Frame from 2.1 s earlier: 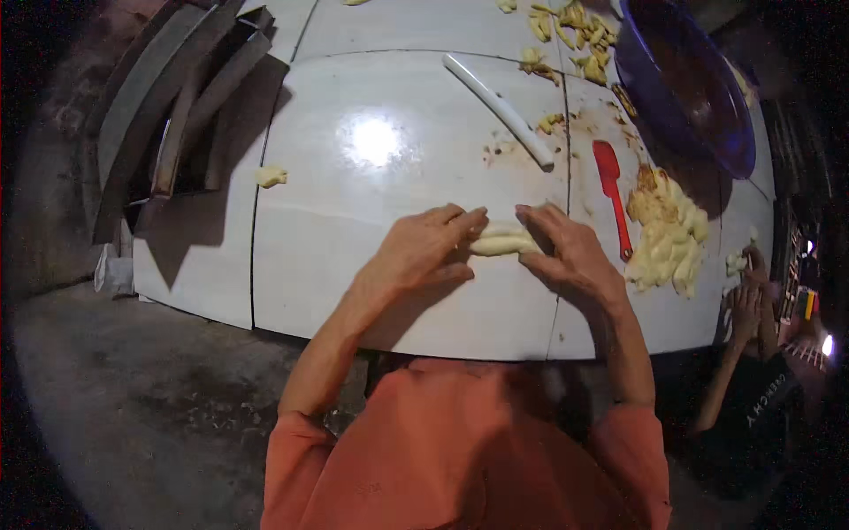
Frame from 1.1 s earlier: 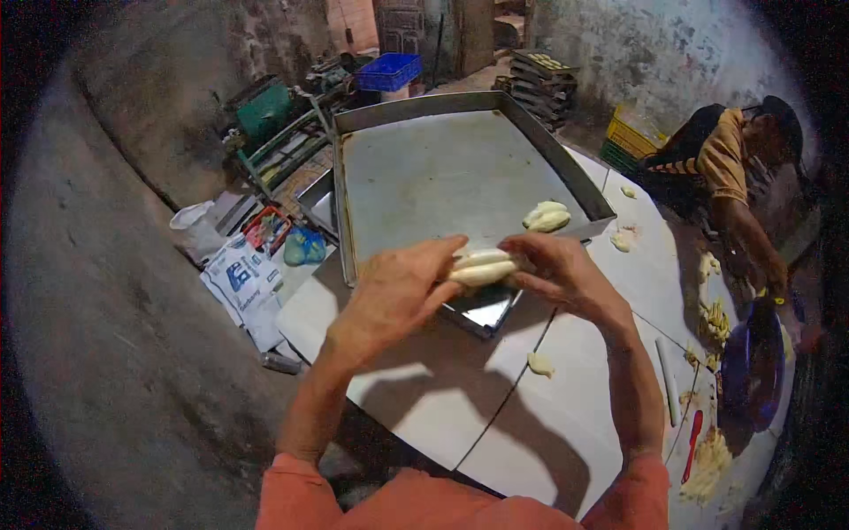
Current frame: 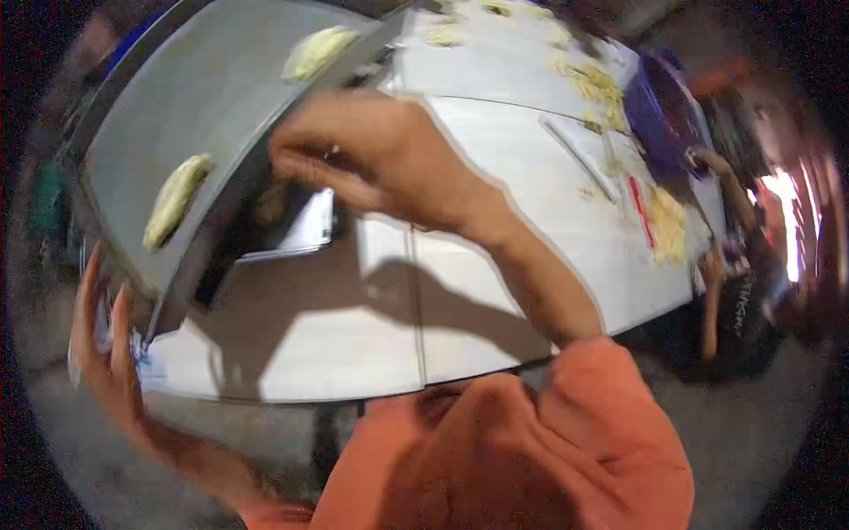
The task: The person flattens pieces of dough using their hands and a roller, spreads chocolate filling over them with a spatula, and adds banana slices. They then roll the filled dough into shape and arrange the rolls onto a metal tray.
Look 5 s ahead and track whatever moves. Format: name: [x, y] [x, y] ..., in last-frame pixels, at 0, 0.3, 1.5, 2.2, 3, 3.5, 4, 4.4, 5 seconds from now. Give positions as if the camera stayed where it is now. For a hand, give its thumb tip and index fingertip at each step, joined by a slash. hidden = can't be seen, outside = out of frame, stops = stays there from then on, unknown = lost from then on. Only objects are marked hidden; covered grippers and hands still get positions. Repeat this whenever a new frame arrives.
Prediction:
pale dough piece: hidden hidden hidden hidden [704, 303] [611, 232] [535, 238] [539, 235] [534, 242]
pale dough piece: hidden hidden hidden hidden [715, 311] [653, 237] [560, 224] [600, 232] [586, 257]
left hand: [114, 289]/[95, 248] [191, 366]/[183, 344] [512, 282]/[507, 276] [522, 291]/[515, 283] [676, 298]/[677, 275] [627, 235]/[614, 224] [537, 241]/[509, 188] [537, 236]/[542, 222] [540, 248]/[529, 229]
right hand: [290, 168]/[286, 147] [587, 260]/[585, 254] [676, 261]/[679, 263] [684, 255]/[679, 252] [709, 304]/[712, 297] [647, 242]/[641, 225] [556, 233]/[545, 225] [598, 244]/[591, 235] [592, 250]/[581, 229]

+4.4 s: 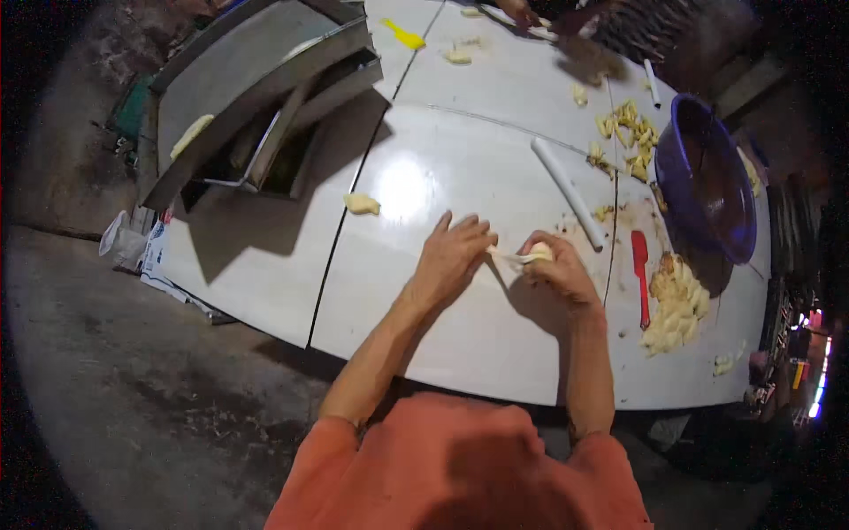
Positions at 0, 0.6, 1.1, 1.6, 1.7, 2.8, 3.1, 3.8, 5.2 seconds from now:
white rolling pin: [569, 193] [569, 193] [569, 193] [569, 193] [569, 193] [569, 193] [569, 193] [450, 297] [446, 328]
pale dough piece: [483, 248] [461, 247] [462, 299] [447, 281] [442, 290] [451, 299] [446, 291] [447, 283] [447, 283]
pale dough piece: [537, 253] [527, 284] [548, 268] stops
left hand: [481, 249]/[489, 236] [466, 255]/[463, 234] [470, 304]/[435, 251] [441, 321]/[437, 282] [444, 328]/[442, 287] [449, 326]/[445, 271] [445, 327]/[435, 273] [427, 304]/[416, 263] [433, 338]/[415, 294]
right hand: [531, 266]/[529, 256] [534, 277]/[534, 254] [468, 289]/[467, 274] [447, 293]/[448, 265] [444, 296]/[445, 262] [439, 332]/[453, 278] [505, 267]/[516, 237] [465, 309]/[464, 276] [468, 340]/[466, 309]

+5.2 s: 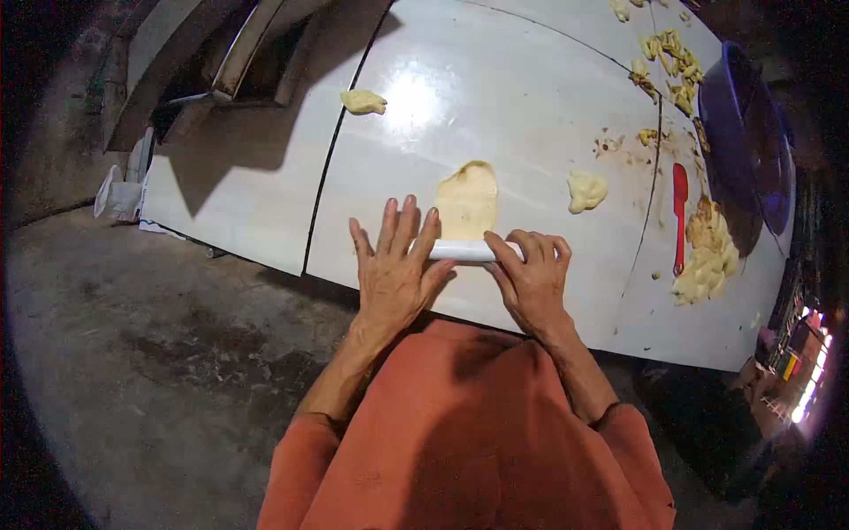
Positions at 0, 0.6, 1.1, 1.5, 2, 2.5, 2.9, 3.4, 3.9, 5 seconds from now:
white rolling pin: [467, 250] [473, 152] [461, 122] [479, 159] [472, 198] [484, 251] [643, 227] [635, 239] [635, 239] [568, 212]
pale dough piece: [585, 191] [585, 191] [585, 191] [585, 191] [585, 191] [585, 191] [585, 191] [579, 215] [567, 225] [568, 220]
left hand: [450, 261]/[430, 207] [447, 90]/[429, 49] [454, 108]/[449, 73] [467, 144]/[459, 106] [475, 173]/[480, 122] [460, 271]/[463, 215] [535, 220]/[539, 182] [546, 230]/[546, 192] [556, 281]/[568, 229] [552, 195]/[542, 148]
right hand: [490, 264]/[490, 228] [510, 98]/[528, 66] [500, 159]/[506, 131] [505, 169]/[518, 131] [500, 218]/[504, 182] [531, 272]/[541, 241] [630, 237]/[652, 223] [573, 214]/[573, 208] [570, 246]/[585, 206] [577, 195]/[594, 159]

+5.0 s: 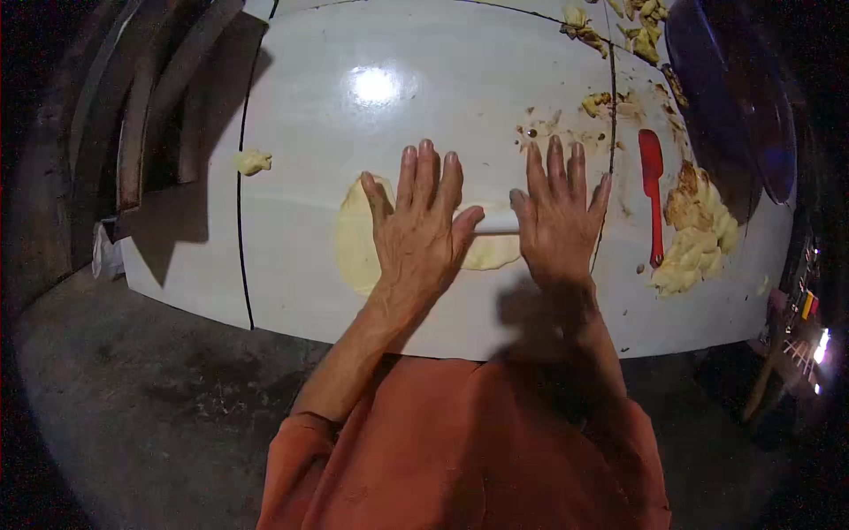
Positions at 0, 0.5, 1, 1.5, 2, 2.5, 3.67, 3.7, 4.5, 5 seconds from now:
white rolling pin: [494, 223] [490, 179] [489, 263] [491, 264] [503, 164] [576, 170] stops
red spatula: [654, 193] [654, 193] [654, 193] [654, 193] [654, 193] [649, 190] [717, 111] [718, 110] [728, 161] [538, 242]
left hand: [473, 205]/[451, 153] [478, 140]/[452, 80] [473, 245]/[463, 195] [480, 273]/[464, 216] [472, 94]/[455, 50] [491, 223]/[484, 166] [476, 319]/[474, 274] [475, 319]/[474, 274] [472, 314]/[466, 271] [476, 319]/[475, 283]
right hand: [509, 194]/[525, 146] [509, 211]/[518, 166] [515, 247]/[522, 202] [517, 276]/[521, 233] [531, 183]/[535, 141] [653, 197]/[673, 184] [727, 115]/[720, 101] [725, 116]/[718, 102] [734, 158]/[720, 142] [557, 257]/[552, 239]

